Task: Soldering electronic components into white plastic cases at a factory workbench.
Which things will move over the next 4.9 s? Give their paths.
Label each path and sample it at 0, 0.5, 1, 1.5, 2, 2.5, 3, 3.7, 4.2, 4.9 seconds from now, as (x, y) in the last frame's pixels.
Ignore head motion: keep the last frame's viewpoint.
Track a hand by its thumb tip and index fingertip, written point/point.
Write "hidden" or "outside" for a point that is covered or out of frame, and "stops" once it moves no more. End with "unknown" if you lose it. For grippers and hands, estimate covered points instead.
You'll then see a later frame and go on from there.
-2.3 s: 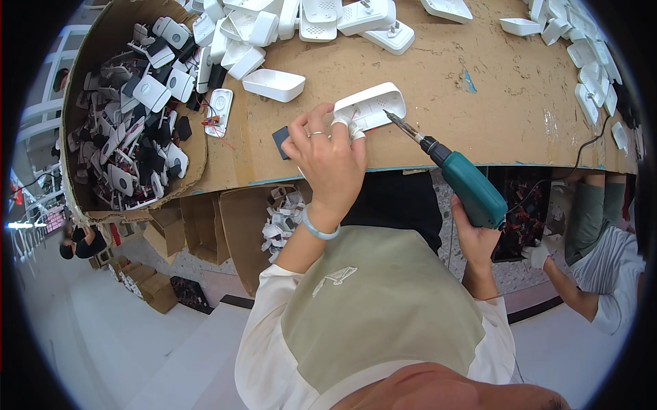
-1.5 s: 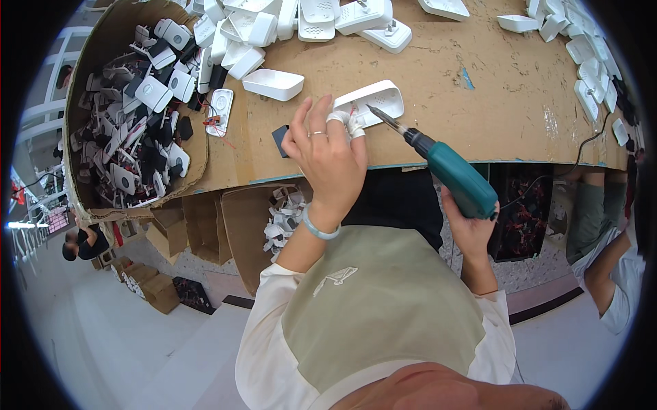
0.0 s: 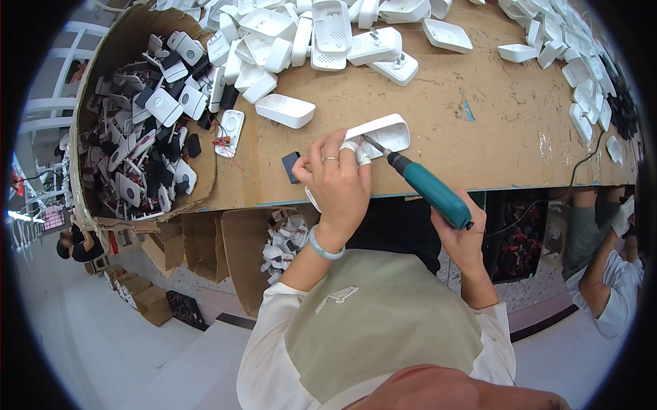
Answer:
green soldering gun: (431, 189) (432, 188) (451, 199) (447, 197) (435, 188) (443, 195) (481, 214) (510, 189) (509, 184) (522, 205)
white plastic case: (378, 136) (378, 135) (378, 136) (377, 136) (379, 137) (377, 138) (375, 136) (286, 237) hidden hidden
left hand: (361, 160)/(351, 150) (359, 158)/(352, 148) (358, 158)/(352, 147) (359, 156)/(351, 145) (359, 154)/(353, 144) (359, 155)/(351, 144) (357, 158)/(349, 145) (282, 247)/(282, 246) (274, 184)/(273, 166) (286, 172)/(284, 155)
right hand: (433, 211)/(440, 197) (435, 209)/(442, 195) (446, 215)/(451, 200) (441, 213)/(446, 199) (435, 208)/(441, 192) (439, 212)/(445, 197) (461, 224)/(470, 216) (478, 205)/(493, 186) (471, 200)/(489, 181) (483, 211)/(498, 196)

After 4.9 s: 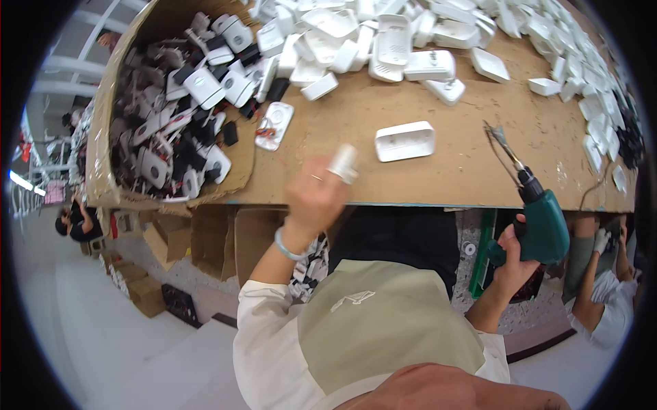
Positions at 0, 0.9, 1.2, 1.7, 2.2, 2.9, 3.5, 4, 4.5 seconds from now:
green soldering gun: (543, 222) (500, 223) (461, 217) (449, 206) (446, 203) (445, 204) (473, 220) (478, 223) (464, 209)
white wired cover with black module: (274, 125) (337, 162) (342, 157) (335, 161) (337, 159) (336, 159) (337, 160) (347, 158) (347, 152)
left hand: (332, 174)/(334, 156) (360, 174)/(361, 161) (380, 165)/(378, 154) (380, 163)/(378, 153) (379, 164)/(377, 157) (382, 163)/(378, 156) (381, 166)/(377, 161) (380, 182)/(382, 169) (378, 164)/(377, 154)
right hand: (510, 227)/(523, 214) (473, 234)/(487, 221) (453, 228)/(460, 216) (447, 224)/(454, 209) (445, 224)/(452, 208) (445, 223)/(454, 213) (457, 231)/(464, 221) (462, 233)/(468, 224) (454, 222)/(461, 211)

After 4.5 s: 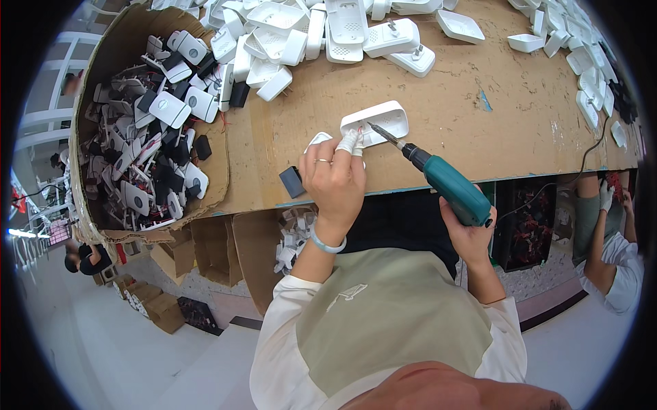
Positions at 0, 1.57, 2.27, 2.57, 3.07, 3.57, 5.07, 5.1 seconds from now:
green soldering gun: (452, 187) (432, 178) (433, 179) (433, 177) (433, 177) (448, 184) stops

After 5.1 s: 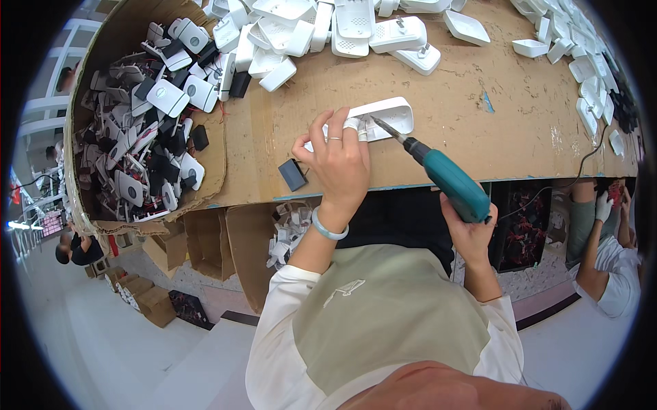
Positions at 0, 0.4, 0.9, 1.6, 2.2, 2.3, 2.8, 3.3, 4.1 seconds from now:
green soldering gun: (452, 182) (478, 193) (516, 193) (520, 185) (531, 212) (533, 212) (521, 171) (512, 153) (519, 164)
white plastic case: (381, 119) (380, 120) (328, 225) hidden hidden hidden hidden hidden hidden
white wired cover with black module: (317, 140) (316, 142) (299, 214) hidden hidden hidden hidden hidden hidden
white plastic case: (265, 64) (265, 64) (265, 64) (265, 64) (363, 111) (372, 111) stops
white wired cover with black module: hidden hidden hidden hidden hidden hidden (209, 86) (255, 105) (280, 133)
left hand: (356, 136)/(352, 134) (357, 136)/(351, 126) (310, 229)/(309, 222) (315, 236)/(317, 227) (383, 127)/(383, 123) (390, 130)/(392, 126) (230, 82)/(208, 83) (248, 105)/(228, 98) (271, 139)/(251, 129)
right hand: (442, 199)/(449, 185) (460, 207)/(466, 199) (483, 202)/(500, 189) (483, 195)/(497, 181) (502, 217)/(519, 206) (503, 215)/(521, 205) (491, 185)/(504, 171) (480, 171)/(493, 158) (487, 177)/(502, 158)

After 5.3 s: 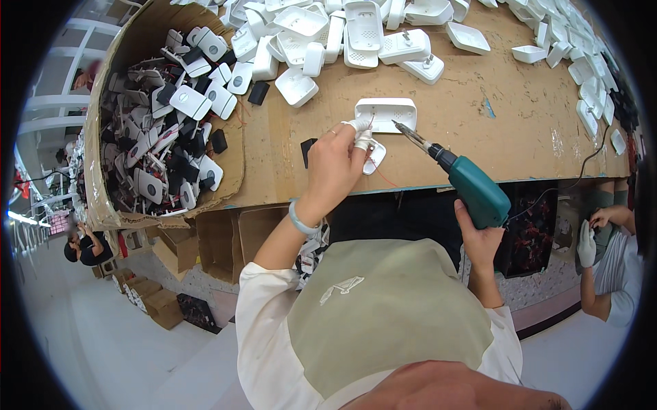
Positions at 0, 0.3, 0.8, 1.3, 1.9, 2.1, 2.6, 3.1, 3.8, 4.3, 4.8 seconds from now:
green soldering gun: (475, 189) (472, 184) (451, 179) (440, 173) (439, 171) (437, 171) (440, 173) (489, 195) (488, 201) (479, 188) (450, 177)
white wired cover with black module: (368, 154) (362, 148) (366, 151) (372, 152) (373, 152) (373, 152) (373, 152) (363, 147) (358, 143) (362, 148) (369, 151)
right hand: (457, 202)/(463, 195) (456, 197)/(461, 191) (443, 193)/(450, 182) (439, 190)/(444, 175) (439, 190)/(443, 174) (438, 190)/(444, 174) (440, 193)/(446, 175) (469, 206)/(476, 199) (468, 209)/(477, 199) (460, 201)/(467, 192) (446, 193)/(453, 178)

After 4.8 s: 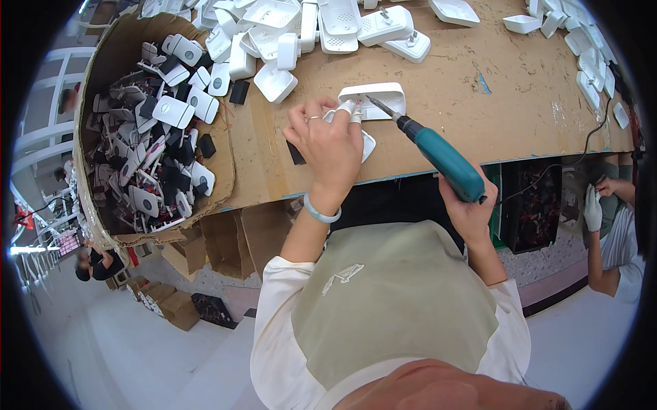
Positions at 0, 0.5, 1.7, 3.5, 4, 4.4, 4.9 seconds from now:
green soldering gun: (446, 161) (432, 151) (436, 149) (436, 149) (489, 167) (504, 168) (462, 173)
right hand: (443, 177)/(449, 162) (435, 170)/(440, 151) (438, 170)/(443, 152) (441, 171)/(446, 155) (468, 182)/(475, 173) (479, 181)/(489, 171) (452, 187)/(461, 174)

